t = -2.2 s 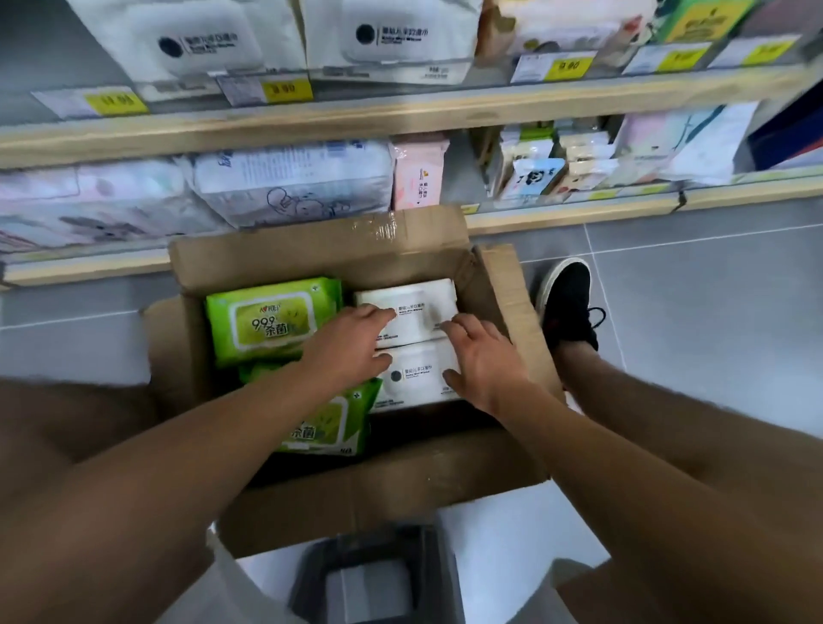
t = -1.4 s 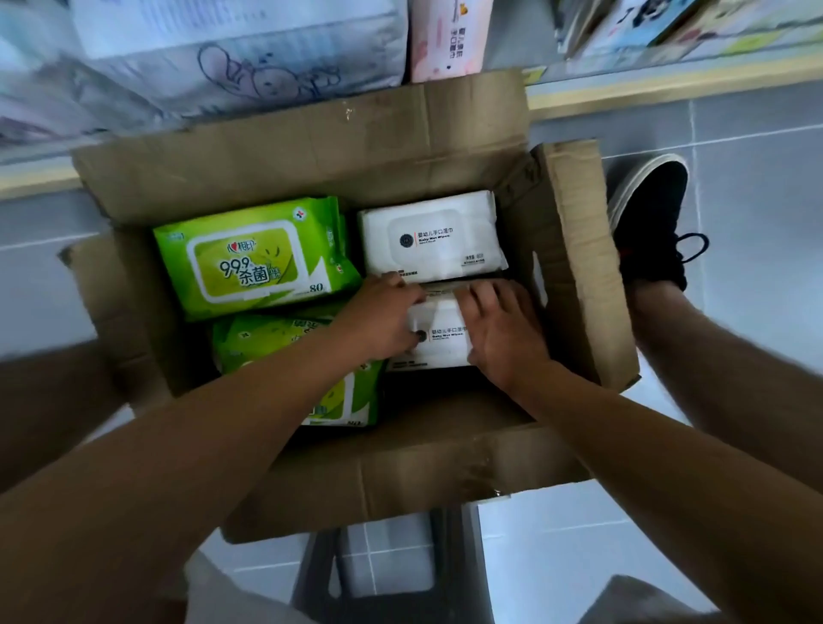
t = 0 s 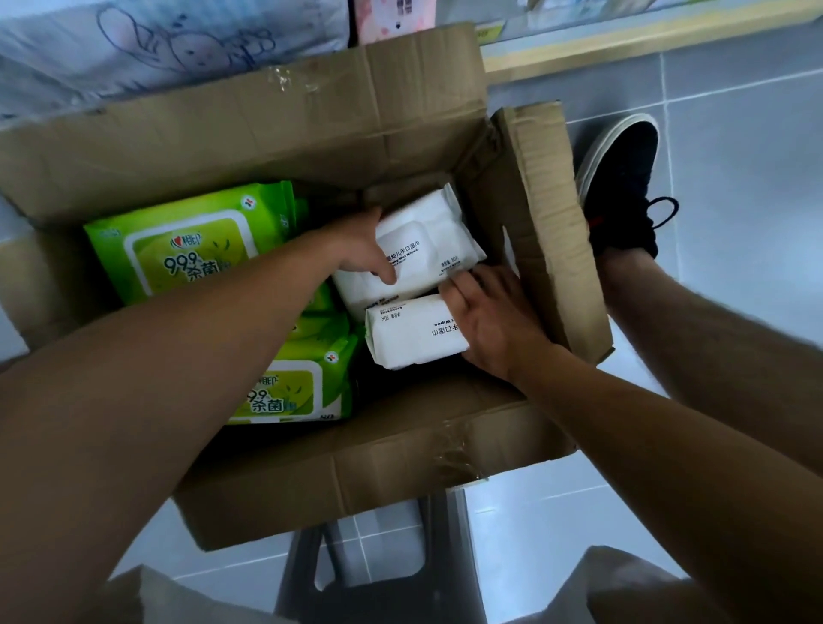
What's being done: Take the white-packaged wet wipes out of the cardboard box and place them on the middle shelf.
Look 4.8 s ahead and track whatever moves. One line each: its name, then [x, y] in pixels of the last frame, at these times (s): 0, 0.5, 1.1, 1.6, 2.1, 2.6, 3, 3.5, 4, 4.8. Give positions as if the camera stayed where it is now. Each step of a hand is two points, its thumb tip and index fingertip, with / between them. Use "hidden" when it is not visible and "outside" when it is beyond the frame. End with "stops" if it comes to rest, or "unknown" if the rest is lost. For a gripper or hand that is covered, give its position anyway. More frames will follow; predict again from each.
white wet wipes pack: [431, 329] [425, 336] [420, 346] [429, 329] hidden hidden hidden hidden hidden hidden
white wet wipes pack: [409, 251] [411, 257] [375, 176] outside hidden hidden hidden hidden hidden hidden
left hand: [395, 283]/[380, 220] [406, 294]/[389, 240] [361, 261]/[313, 114] unknown
right hand: [479, 352]/[454, 285] [476, 350]/[446, 298] [466, 366]/[448, 280] [482, 361]/[541, 191] unknown

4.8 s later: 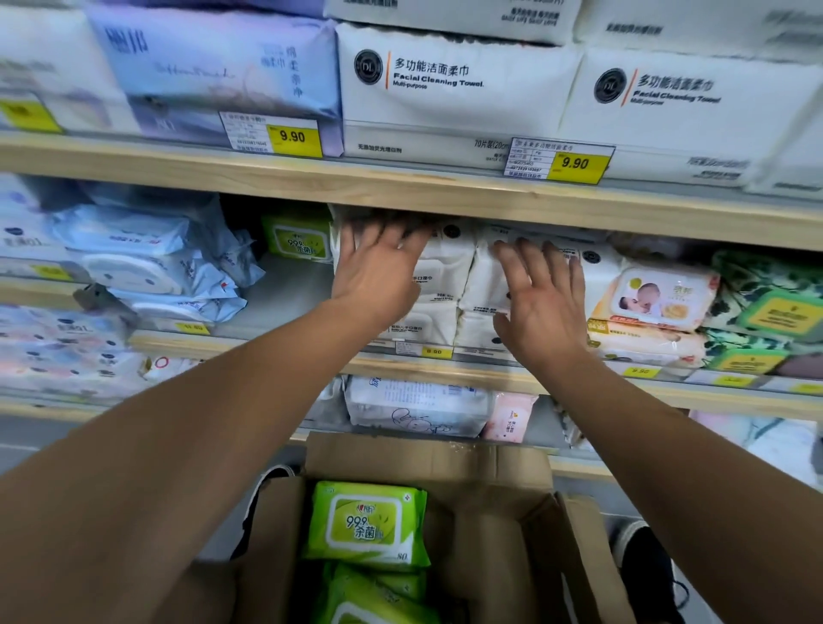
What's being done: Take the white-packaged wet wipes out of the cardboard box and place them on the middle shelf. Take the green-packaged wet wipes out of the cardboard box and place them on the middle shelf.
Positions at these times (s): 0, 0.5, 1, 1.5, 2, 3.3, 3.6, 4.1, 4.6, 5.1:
green wet wipes pack: [373, 602] [373, 602] [373, 602] outside outside [480, 596] [482, 598] [414, 542] [263, 377] [221, 270]
green wet wipes pack: [366, 524] [366, 524] [366, 524] [366, 524] [366, 524] [386, 534] [370, 536] [243, 496] [117, 408] [118, 359]
left hand: [414, 278]/[430, 216] [393, 508]/[389, 436] outside/[360, 556] outside/[354, 595] [354, 613]/[352, 571] [403, 570]/[380, 490] [387, 562]/[363, 478] [265, 522]/[227, 434] [150, 424]/[97, 367] [154, 367]/[108, 336]
right hand: [505, 312]/[504, 244] [446, 524]/[462, 447] outside/[411, 589] outside/[391, 589] outside/[386, 593] outside/[499, 552] outside/[513, 554] [407, 583]/[458, 481] [269, 404]/[323, 333] [243, 298]/[270, 234]

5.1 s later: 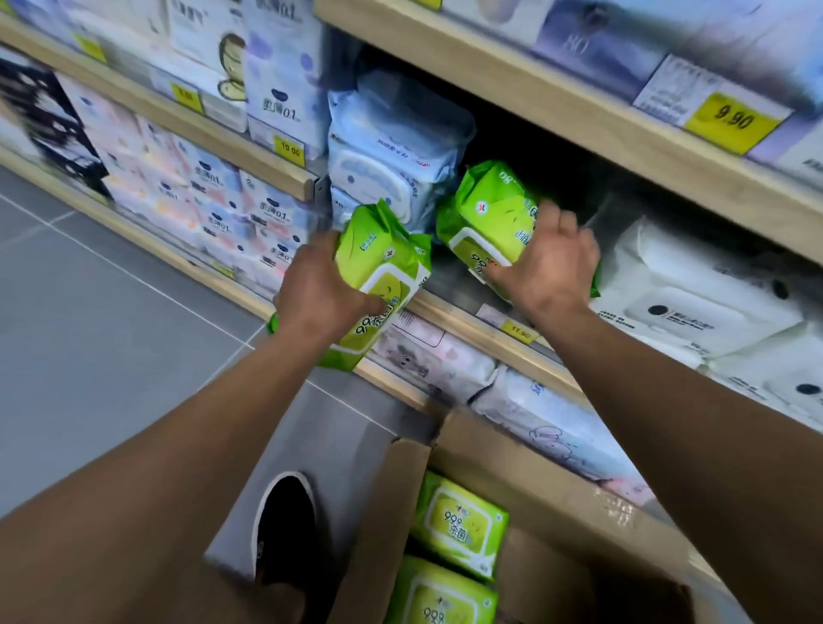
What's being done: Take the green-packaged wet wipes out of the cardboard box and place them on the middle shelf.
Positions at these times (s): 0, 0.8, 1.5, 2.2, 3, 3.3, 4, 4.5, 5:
green wet wipes pack: [504, 232] [494, 244] [515, 269] stops
green wet wipes pack: [366, 283] [392, 276] [499, 271] [550, 207] [535, 204] [545, 203] [565, 240] stops
left hand: [395, 306]/[350, 250] [416, 300]/[378, 237] [498, 317]/[483, 227] [530, 237]/[588, 172] [530, 217]/[557, 160] [546, 228]/[556, 171] [550, 503]/[550, 431] outside/[493, 561] outside/[447, 565]
right hand: [485, 263]/[544, 205] [490, 260]/[503, 207] [574, 339]/[580, 286] [615, 321]/[671, 251] [616, 317]/[669, 253] [618, 319]/[672, 249] [576, 549]/[614, 470] outside/[541, 582] outside/[515, 606]

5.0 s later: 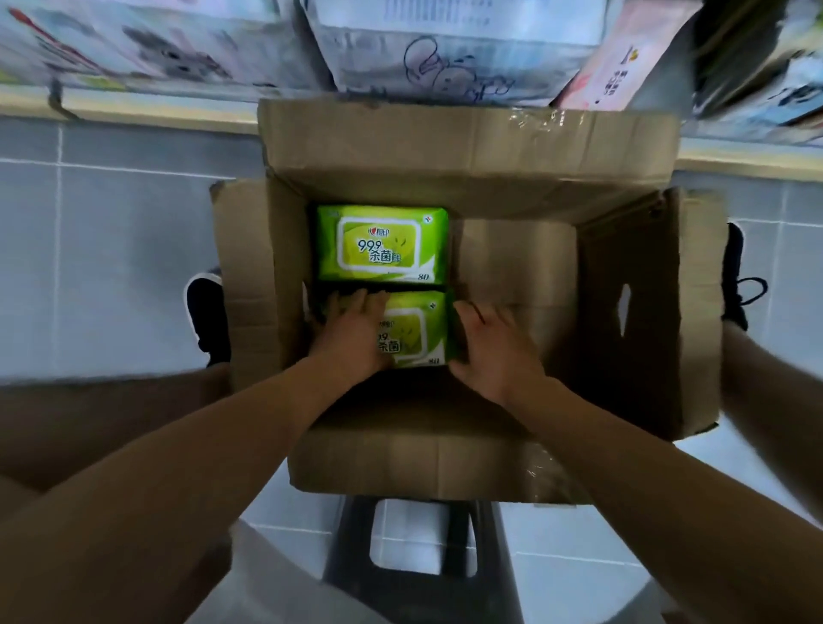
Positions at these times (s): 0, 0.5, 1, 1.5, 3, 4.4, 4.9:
green wet wipes pack: [392, 329] [454, 345] [457, 346] [489, 335] [538, 174] outside outside
green wet wipes pack: [382, 244] [382, 244] [387, 242] [390, 253] [252, 177] outside outside
left hand: [390, 361]/[381, 289] [454, 368]/[460, 309] [401, 261]/[397, 207] [394, 272]/[390, 218] [254, 295]/[139, 89] outside outside
right hand: [450, 359]/[460, 296] [480, 361]/[489, 294] [450, 357]/[457, 310] [478, 358]/[488, 292] [487, 267]/[611, 122] outside outside

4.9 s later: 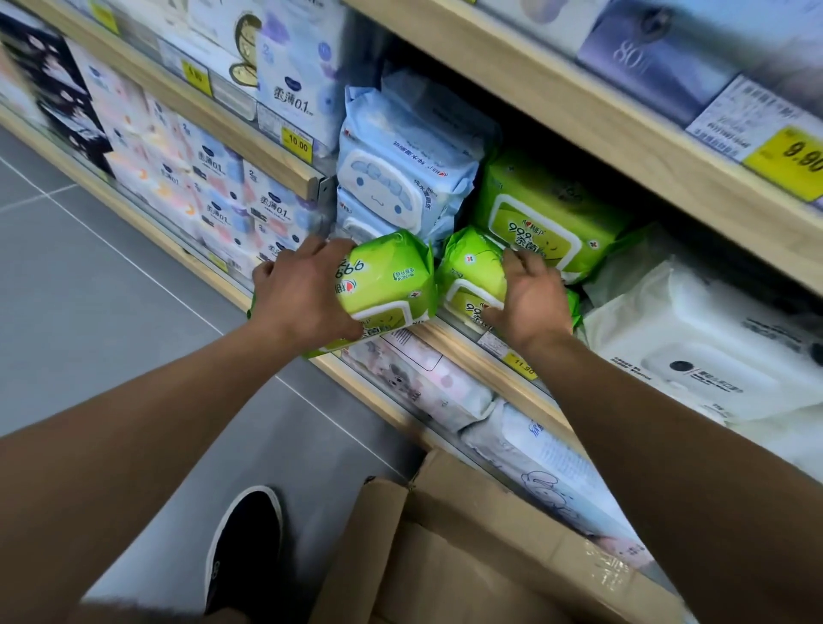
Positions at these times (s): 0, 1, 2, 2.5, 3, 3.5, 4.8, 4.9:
green wet wipes pack: [495, 286] [500, 311] stops
green wet wipes pack: [370, 288] [572, 248] [540, 245] [534, 241] [529, 244] [527, 246] [556, 254] [556, 254]
left hand: [364, 332]/[353, 246] [557, 279]/[590, 210] [508, 244]/[541, 189] [494, 223]/[534, 176] [488, 260]/[523, 192] [491, 266]/[522, 193] [744, 439]/[812, 366] [758, 432]/outside
right hand: [482, 308]/[510, 249] [635, 370]/[701, 300] [583, 289]/[612, 228] [618, 250]/[606, 245] [588, 264]/[583, 210] [537, 297]/[565, 229] [803, 533]/outside outside

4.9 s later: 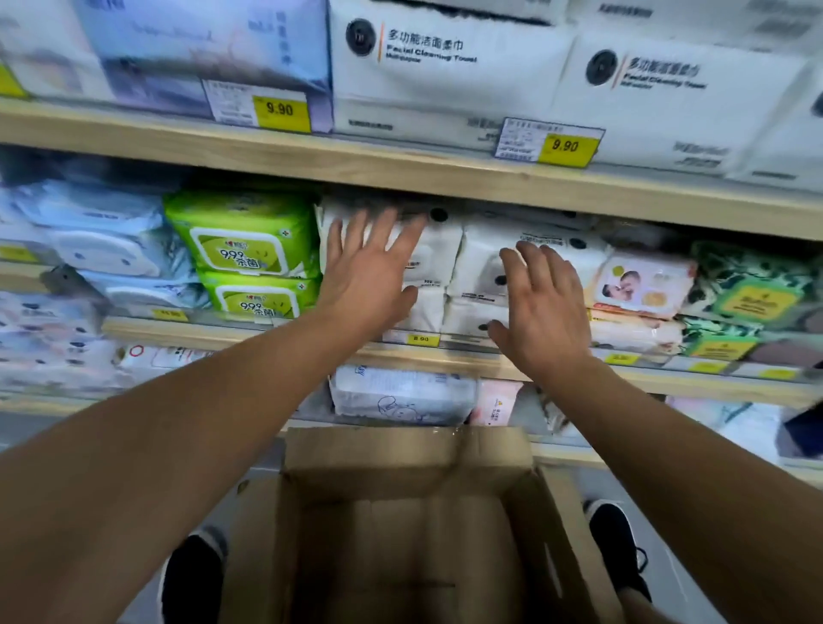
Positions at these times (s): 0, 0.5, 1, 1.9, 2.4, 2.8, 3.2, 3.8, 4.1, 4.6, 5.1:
left hand: [416, 284]/[417, 213] [399, 275]/[406, 213] [393, 277]/[402, 212] [397, 302]/[423, 235] [402, 301]/[425, 234] [403, 303]/[425, 235] [398, 314]/[428, 236] [400, 311]/[426, 233] [400, 314]/[428, 235] [387, 306]/[395, 222] [377, 318]/[391, 226]
right hand: [494, 323]/[510, 253] [510, 289]/[511, 231] [507, 287]/[508, 226] [503, 318]/[518, 231] [482, 322]/[511, 237] [480, 319]/[508, 234] [495, 327]/[513, 242] [496, 327]/[512, 242] [495, 329]/[515, 242] [460, 299]/[483, 225] [468, 307]/[484, 233]

